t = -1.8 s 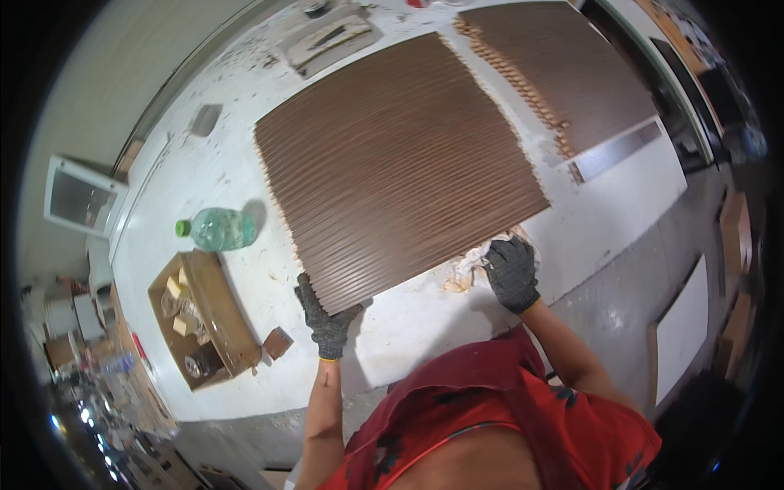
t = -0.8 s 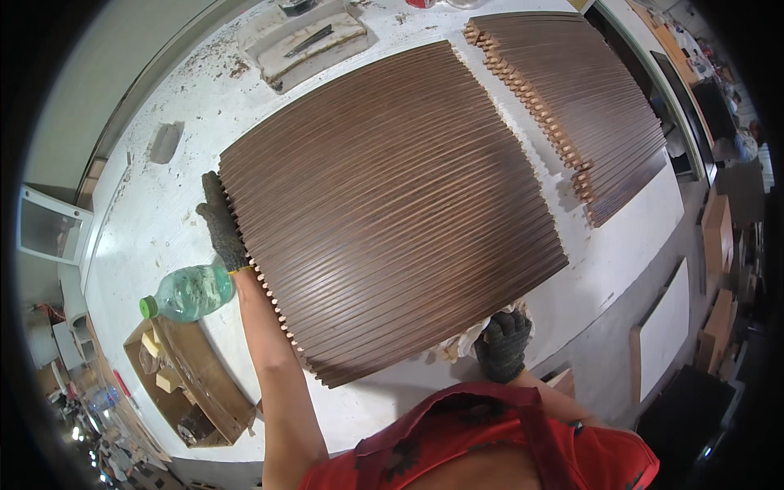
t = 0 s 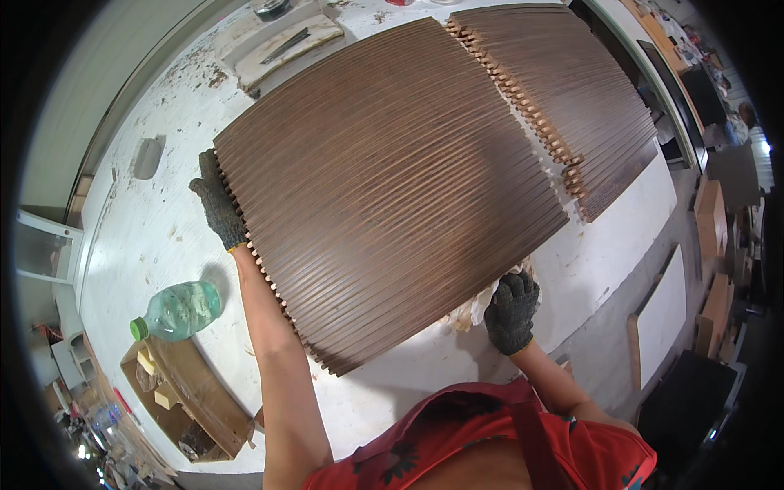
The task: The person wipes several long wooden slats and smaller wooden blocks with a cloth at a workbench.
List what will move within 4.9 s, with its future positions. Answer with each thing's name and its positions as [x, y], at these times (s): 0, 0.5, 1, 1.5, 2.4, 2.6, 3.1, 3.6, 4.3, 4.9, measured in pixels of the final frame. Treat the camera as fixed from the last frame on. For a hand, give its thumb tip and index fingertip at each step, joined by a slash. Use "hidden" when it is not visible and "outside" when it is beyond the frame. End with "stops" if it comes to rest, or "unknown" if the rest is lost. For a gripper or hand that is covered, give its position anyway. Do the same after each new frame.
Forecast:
crumpled stained white cloth: [478, 306] [454, 263] [463, 211] [516, 215] [576, 250] [549, 260] [529, 263] [498, 235] [445, 251] [443, 59]
green plastic bottle: [180, 311] [180, 311] [180, 311] [180, 311] [180, 311] [180, 311] [342, 72] [279, 49] [148, 232] [148, 232]
small brown block: [279, 341] [279, 341] [279, 341] [279, 341] [279, 341] [279, 341] hidden hidden [315, 190] [346, 299]
large stack of brown wooden slats: [382, 190] [363, 171] [391, 123] [486, 116] [272, 151] stops
left hand: [191, 182]/[206, 153] [194, 242]/[205, 210] [278, 226]/[282, 198] [378, 143]/[373, 132] [371, 174]/[349, 131] [403, 129]/[355, 86] [366, 102]/[342, 85] [299, 77]/[252, 78] [320, 206]/[306, 165] [358, 307]/[333, 284]
right hand: [493, 300]/[497, 285] [466, 258]/[468, 248] [475, 206]/[481, 194] [534, 218]/[541, 210] [580, 260]/[587, 255] [544, 272]/[554, 265] [533, 279]/[540, 264] [506, 250]/[510, 233] [462, 262]/[462, 243] [434, 74]/[448, 56]

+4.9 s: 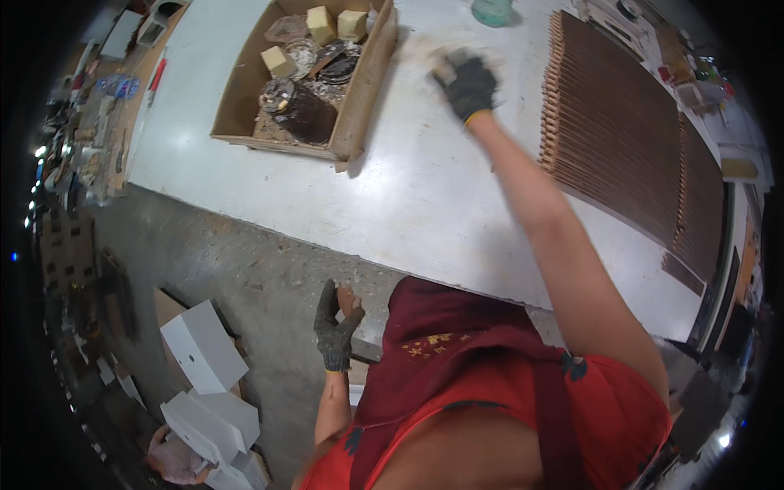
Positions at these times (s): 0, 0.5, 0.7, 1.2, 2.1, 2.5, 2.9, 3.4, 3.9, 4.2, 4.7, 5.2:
crumpled stained white cloth: [443, 59] [355, 89] [272, 266] [434, 175] [560, 153] stops
small brown block: [345, 299] [278, 329] [293, 371] [300, 342] [279, 250] [294, 242] [313, 243] [356, 194] [448, 121] [453, 124] [467, 137] [371, 161]
long brown wooden slat with dowels: hidden hidden hidden hidden hidden hidden hidden hidden [338, 173] [338, 173] [348, 176] [309, 181]
left hand: [358, 307]/[332, 284] [300, 338]/[269, 318] [304, 369]/[293, 359] [314, 352]/[288, 330] [305, 260]/[276, 226] [336, 264]/[263, 215] [344, 270]/[273, 217] [335, 281]/[289, 235] [317, 281]/[305, 256] [298, 247]/[262, 230] [286, 234]/[258, 219] [298, 253]/[263, 223]
right hand: [434, 73]/[448, 56] [347, 115]/[347, 101] [291, 302]/[260, 292] [467, 195]/[453, 176] [421, 201]/[418, 165] [323, 250]/[322, 207] [347, 245]/[327, 205] [402, 188]/[392, 171] [488, 122]/[480, 110] [486, 125]/[480, 116] [479, 138]/[486, 124] [414, 157]/[419, 120]

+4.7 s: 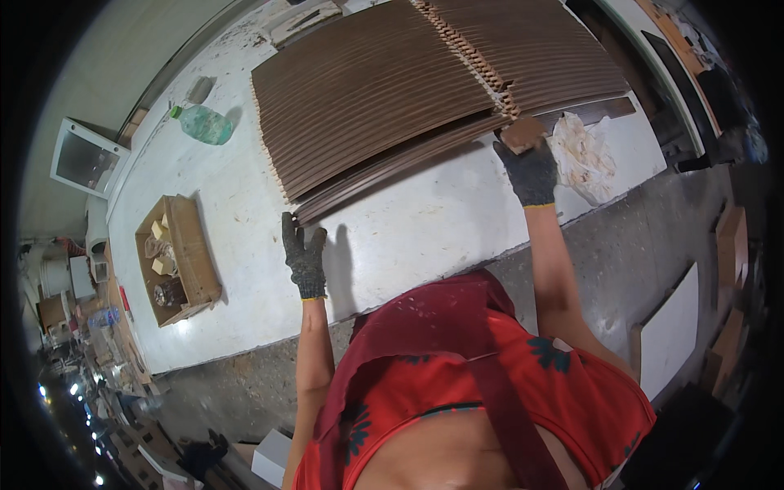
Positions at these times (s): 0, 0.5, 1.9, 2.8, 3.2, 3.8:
small brown block: [523, 135] [505, 138] [185, 230] [247, 207] [145, 217] [146, 209]
long brown wooden slat with dowels: [398, 169] [381, 166] [233, 244] [182, 279] [186, 251] [195, 229]
left hand: [321, 230]/[289, 215] [342, 248]/[308, 215] [271, 263]/[223, 229] [213, 273]/[184, 261] [226, 270]/[174, 236] [227, 254]/[190, 222]
right hand: [521, 138]/[520, 126] [499, 146]/[492, 116] [202, 269]/[165, 182] [250, 233]/[231, 169] [162, 257]/[139, 185] [150, 240]/[137, 172]

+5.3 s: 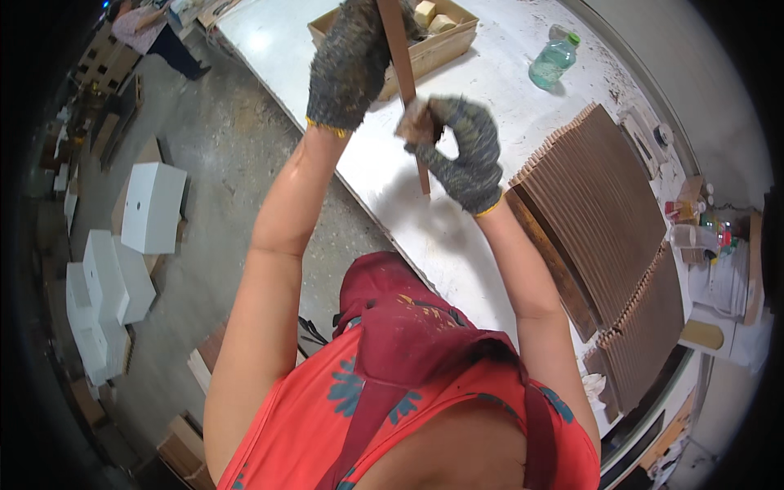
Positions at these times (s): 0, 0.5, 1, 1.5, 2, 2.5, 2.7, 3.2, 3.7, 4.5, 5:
small brown block: [418, 122] [463, 184] outside [462, 131] [452, 200] [522, 273] [531, 278] [500, 277] [503, 276] [515, 277] [528, 277]
long brown wooden slat with dowels: [403, 67] [383, 88] [487, 53] [449, 77] [444, 88] [468, 157] [473, 172] [481, 181] [479, 184] [483, 187] [485, 176]
left hand: outside [325, 11]/outside [483, 35]/[480, 14] [443, 2]/outside [448, 48]/[444, 32] [465, 145]/[472, 143] [472, 162]/[481, 156] [476, 165]/[491, 173] [480, 168]/[490, 174] [484, 171]/[493, 175] [478, 155]/[504, 165]
right hand: [415, 149]/[434, 108] [462, 196]/[469, 170] unknown

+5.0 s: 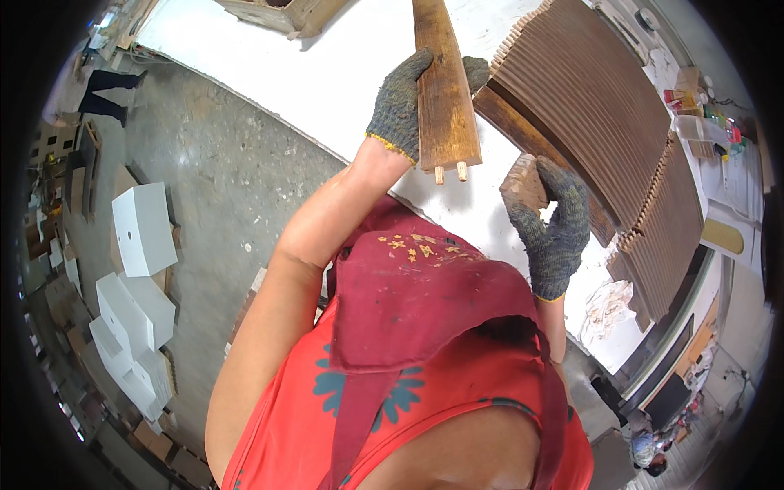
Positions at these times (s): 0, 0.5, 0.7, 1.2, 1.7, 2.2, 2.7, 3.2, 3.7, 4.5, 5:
crumpled stained white cloth: [606, 312] [606, 312] [606, 312] [606, 312] [606, 312] [606, 312] [610, 301] [629, 286] [401, 36] [340, 235] [336, 125]
small brown block: [523, 185] [471, 147] [454, 159] [436, 196] [421, 190] [513, 198] [529, 223] stops
long brown wooden slat with dowels: [443, 76] [437, 81] [434, 84] [426, 75] [425, 71] [422, 81] [429, 105] [406, 93] [403, 102] [403, 99] [409, 92]
left hand: [427, 53]/[464, 59] [415, 60]/[448, 65] [421, 74]/[450, 77] [424, 75]/[446, 69] [450, 119]/[467, 97] [425, 69]/[449, 78] [399, 133]/[410, 130] [382, 132]/[380, 120] [388, 120]/[387, 118] [375, 130]/[385, 116] [380, 133]/[384, 125]
right hand: [505, 205]/[539, 168] [463, 184]/[490, 126] [457, 189]/[469, 131] [454, 219]/[449, 178] [449, 214]/[430, 173] [524, 198]/[517, 184] [611, 273]/[625, 277] [624, 290]/[629, 285] [427, 46]/[440, 36] [380, 247]/[370, 237] [390, 142]/[397, 123]

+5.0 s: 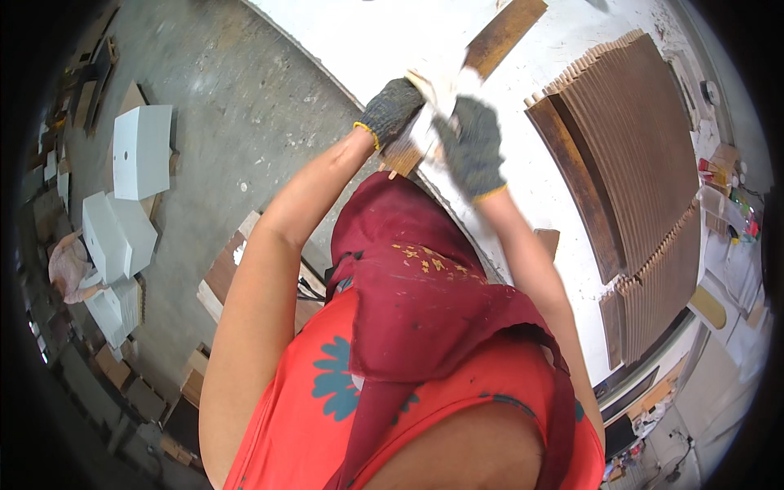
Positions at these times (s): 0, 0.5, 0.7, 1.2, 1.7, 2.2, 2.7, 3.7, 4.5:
crumpled stained white cloth: [439, 108] [543, 142] [385, 140] [499, 14] [505, 55] [544, 61] [501, 52] [414, 130] [622, 101]
long brown wooden slat with dowels: [466, 76] [456, 91] [436, 86] [397, 143] [390, 134] [397, 119] [384, 135] [399, 111] [405, 139]
left hand: [423, 108]/[429, 101] [418, 127]/[424, 116] [374, 129]/[401, 130] [339, 165]/[394, 186] [343, 140]/[388, 159] [342, 143]/[397, 160] [345, 152]/[405, 166] [348, 173]/[348, 188] [365, 148]/[412, 159]
right hand: [436, 123]/[449, 105] [481, 150]/[489, 131] [378, 184]/[370, 156] [495, 31]/[503, 23] [469, 77]/[478, 63] [455, 75]/[462, 60] [431, 110]/[434, 93] [397, 178]/[390, 148] [457, 122]/[462, 104]

